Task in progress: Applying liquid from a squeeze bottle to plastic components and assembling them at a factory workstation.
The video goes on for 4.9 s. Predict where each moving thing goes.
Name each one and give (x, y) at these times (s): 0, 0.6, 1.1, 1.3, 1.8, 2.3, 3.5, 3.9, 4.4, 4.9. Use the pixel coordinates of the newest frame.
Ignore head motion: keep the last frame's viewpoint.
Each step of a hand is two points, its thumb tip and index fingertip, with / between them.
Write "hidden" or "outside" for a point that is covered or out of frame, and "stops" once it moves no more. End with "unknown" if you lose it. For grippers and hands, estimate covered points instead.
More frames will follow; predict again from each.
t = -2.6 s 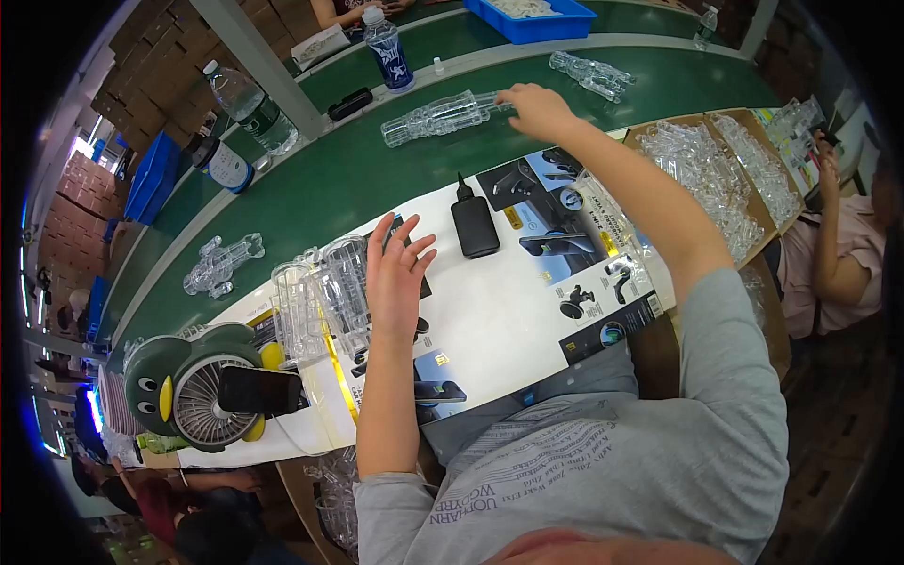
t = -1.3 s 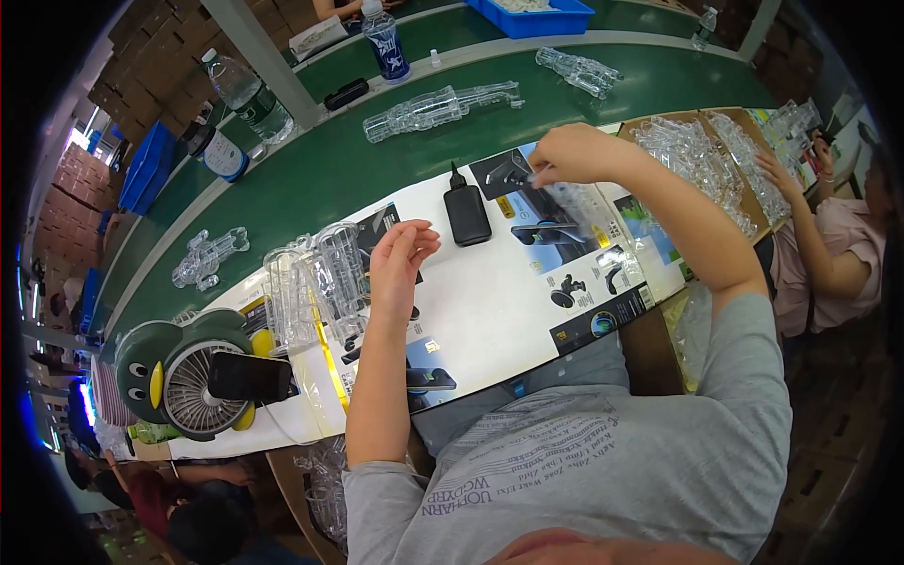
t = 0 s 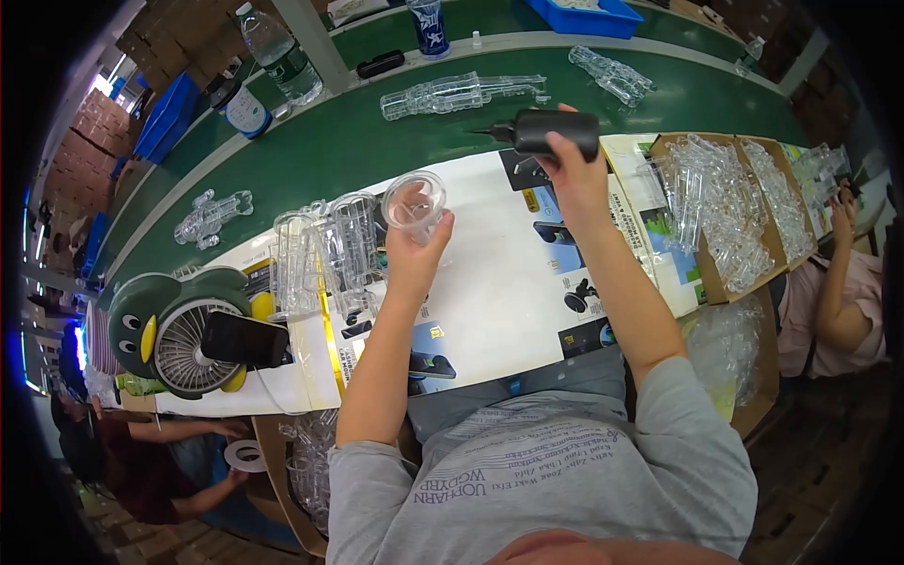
black squeeze bottle: (552, 134) (553, 177) (546, 181) (546, 181) (547, 181) (549, 179) (560, 171) stops
clear plastic legs piece with round rim: (415, 205) (424, 219) (426, 219) (425, 219) (426, 221) (426, 222) (438, 222) (436, 217) (435, 212) (435, 208)
right hand: (545, 141)/(556, 105) (555, 168)/(549, 135) (544, 175)/(541, 143) (546, 175)/(540, 143) (547, 175)/(541, 143) (547, 173)/(543, 143) (556, 169)/(557, 134) stops

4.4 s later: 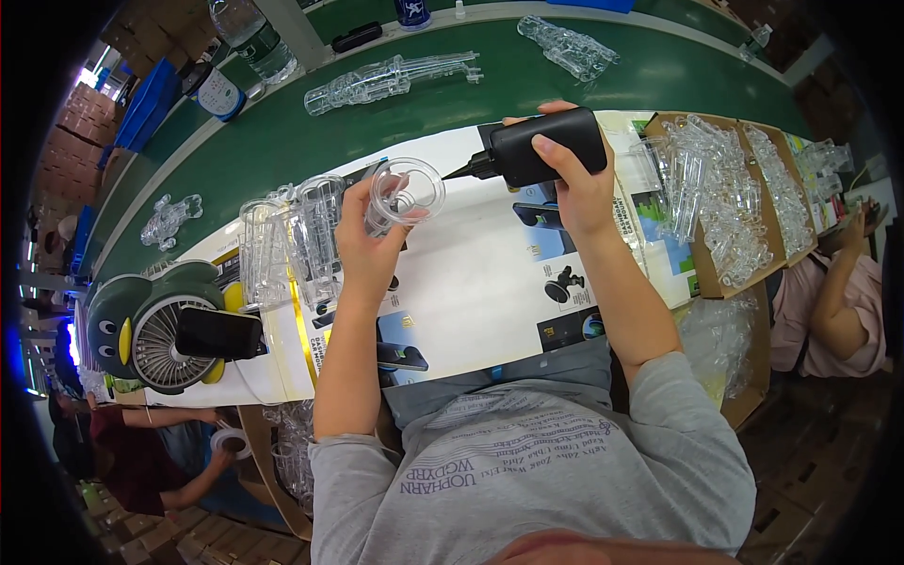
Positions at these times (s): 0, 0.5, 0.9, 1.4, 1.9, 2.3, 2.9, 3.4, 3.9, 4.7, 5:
black squeeze bottle: (545, 147) (541, 148) (545, 146) (550, 144) (553, 147) (553, 148) (552, 153) (550, 156) (547, 164) (544, 169) (543, 172)
clear plastic legs piece with round rim: (405, 195) (404, 191) (407, 191) (412, 199) (413, 216) (415, 231) (419, 253) (422, 260) (427, 271) (437, 282) (436, 279)
left hand: (424, 212)/(387, 179) (402, 208)/(385, 164) (405, 208)/(389, 165) (399, 206)/(393, 173) (395, 210)/(403, 183) (394, 218)/(412, 195) (411, 229)/(435, 220) (412, 235)/(440, 231) (424, 242)/(451, 247) (440, 254)/(461, 260) unknown
right hand: (540, 143)/(542, 105) (537, 144)/(540, 107) (540, 142)/(542, 105) (547, 142)/(547, 103) (553, 142)/(545, 104) (554, 144)/(544, 108) (549, 149)/(539, 114) (549, 154)/(540, 118) (546, 164)/(536, 119) unknown

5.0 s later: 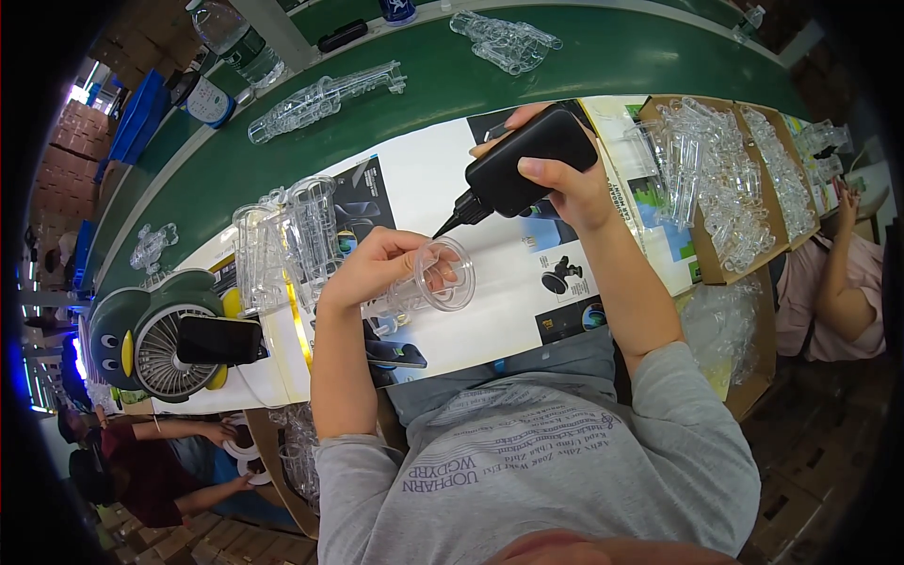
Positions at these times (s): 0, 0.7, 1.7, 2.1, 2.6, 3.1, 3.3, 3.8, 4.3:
black squeeze bottle: (528, 162) (529, 131) (492, 142) (477, 152) (473, 149) stops
clear plastic legs piece with round rim: (427, 276) (424, 268) (413, 210) (395, 194) (446, 152) (478, 34) (480, 26) (487, 25) (498, 133)
clear plastic figure torso with arms: (506, 42) (506, 42) (506, 42) (506, 42) (506, 42) (506, 42) (506, 42) (402, 34) (391, 198)
right hand: (526, 168)/(510, 120) (539, 109)/(520, 93) (487, 158)/(481, 133) (465, 183)/(459, 159) (445, 191)/(444, 157) (467, 34)/(469, 41) (460, 30)/(465, 37) (487, 19)/(478, 27) (526, 129)/(485, 140)

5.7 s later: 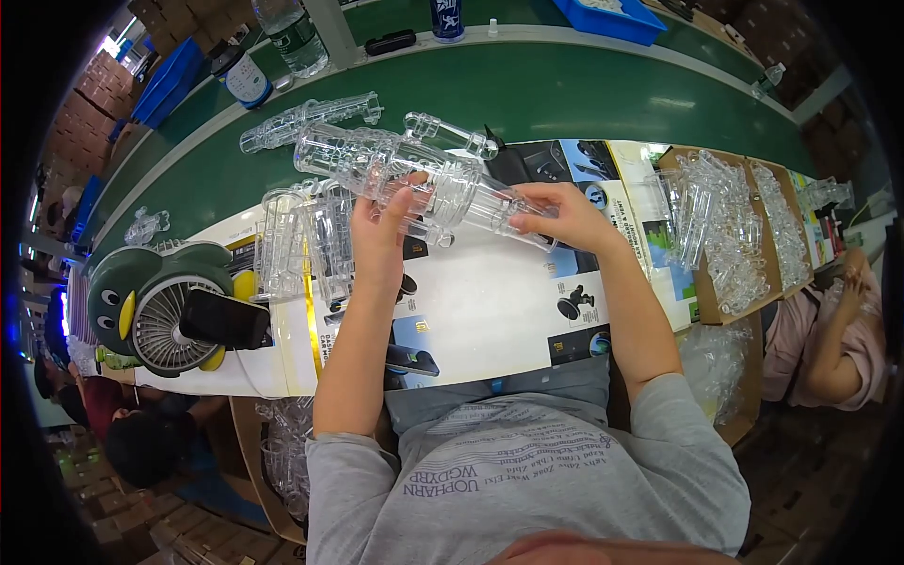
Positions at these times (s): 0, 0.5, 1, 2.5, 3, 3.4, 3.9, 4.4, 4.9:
clear plastic legs piece with round rim: (504, 212) (505, 212) (504, 215) (480, 238) (482, 239) (477, 240) (477, 240) (466, 264) (459, 297)
clear plastic figure torso with arms: (390, 169) (390, 169) (392, 172) (374, 207) (372, 209) (366, 209) (358, 211) (323, 241) (312, 295)
left hand: (406, 189)/(390, 165) (407, 191)/(393, 167) (408, 194)/(399, 175) (349, 196)/(359, 166) (346, 197)/(363, 167) (340, 198)/(354, 167) (339, 202)/(350, 167) (307, 256)/(290, 152) (298, 339)/(269, 223)
right hand: (513, 226)/(504, 198) (514, 224)/(509, 196) (513, 229)/(507, 199) (488, 273)/(471, 211) (495, 273)/(475, 214) (490, 273)/(473, 217) (492, 271)/(473, 211) (472, 292)/(462, 237) (467, 332)/(450, 286)

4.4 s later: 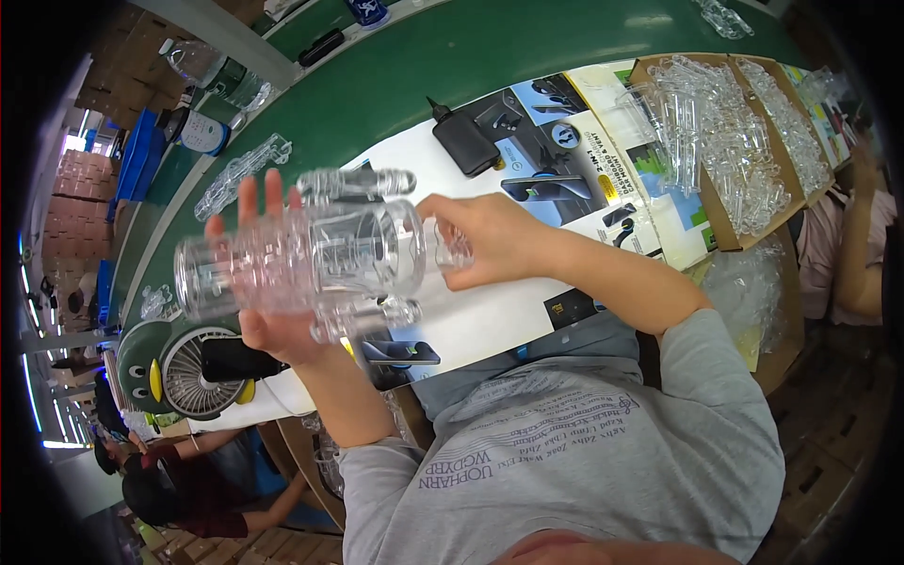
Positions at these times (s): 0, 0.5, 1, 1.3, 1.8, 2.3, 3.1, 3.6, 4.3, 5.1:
black squeeze bottle: (465, 141) (465, 141) (465, 141) (465, 141) (465, 141) (465, 141) (465, 141) (465, 141) (484, 84) (509, 154)
clear plastic legs piece with round rim: (434, 246) (436, 280) (478, 132) (525, 32) (532, 26) (514, 22) stops
clear plastic figure torso with arms: (299, 261) (304, 312) (367, 108) (442, 43) (469, 36) (419, 43) stops
clear plastic legs piece with round rim: hidden hidden hidden hidden hidden (666, 131) (564, 133) (407, 201) (356, 192) (369, 210)
left hand: (249, 298)/(220, 207) (255, 375)/(205, 285) (279, 216)/(276, 191) (382, 200)/(361, 177) (414, 198)/(403, 175) (405, 196)/(398, 177) (406, 195)/(401, 175) (395, 192)/(406, 170) (394, 191)/(365, 168) (395, 197)/(358, 180)
right hand: (449, 271)/(421, 220) (453, 314)/(425, 271) (497, 164)/(488, 102) (552, 57)/(529, 17) (560, 22)/(539, 8) (634, 97)/(642, 82) (560, 93)/(561, 94) (444, 127)/(422, 117) (476, 111)/(480, 60) (494, 155)/(486, 118)

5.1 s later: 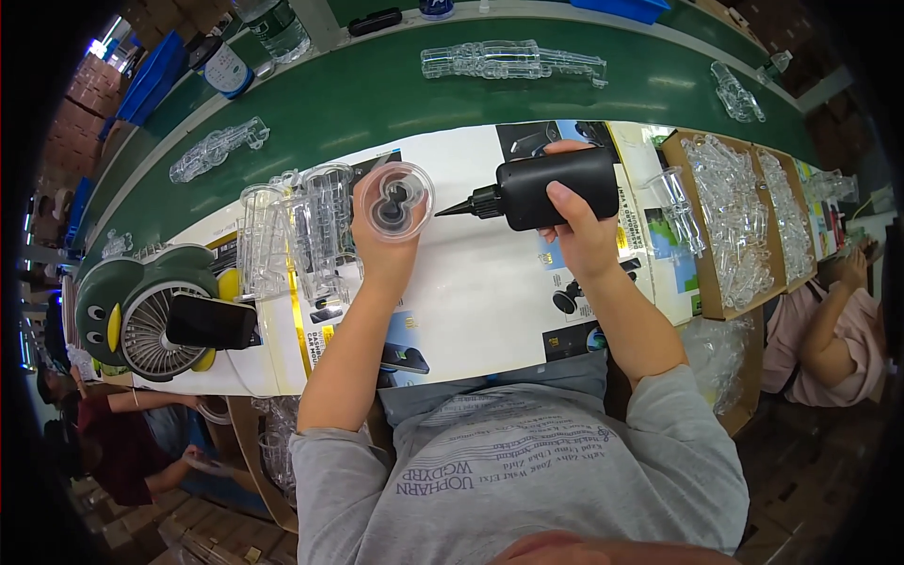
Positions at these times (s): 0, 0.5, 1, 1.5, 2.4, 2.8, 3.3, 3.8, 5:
black squeeze bottle: (554, 188) (553, 186) (553, 186) (552, 186) (561, 180) (562, 180) (554, 186) (557, 179) (517, 149)
clear plastic legs piece with round rim: (395, 202) (400, 201) hidden hidden (407, 208) (405, 207) (404, 204) (401, 203) (420, 214)
right hand: (553, 188)/(550, 149) (552, 187)/(548, 149) (551, 186)/(548, 148) (552, 187)/(549, 148) (561, 177)/(559, 141) (560, 178)/(558, 142) (553, 187)/(550, 147) (560, 176)/(550, 142) (537, 170)/(504, 145)

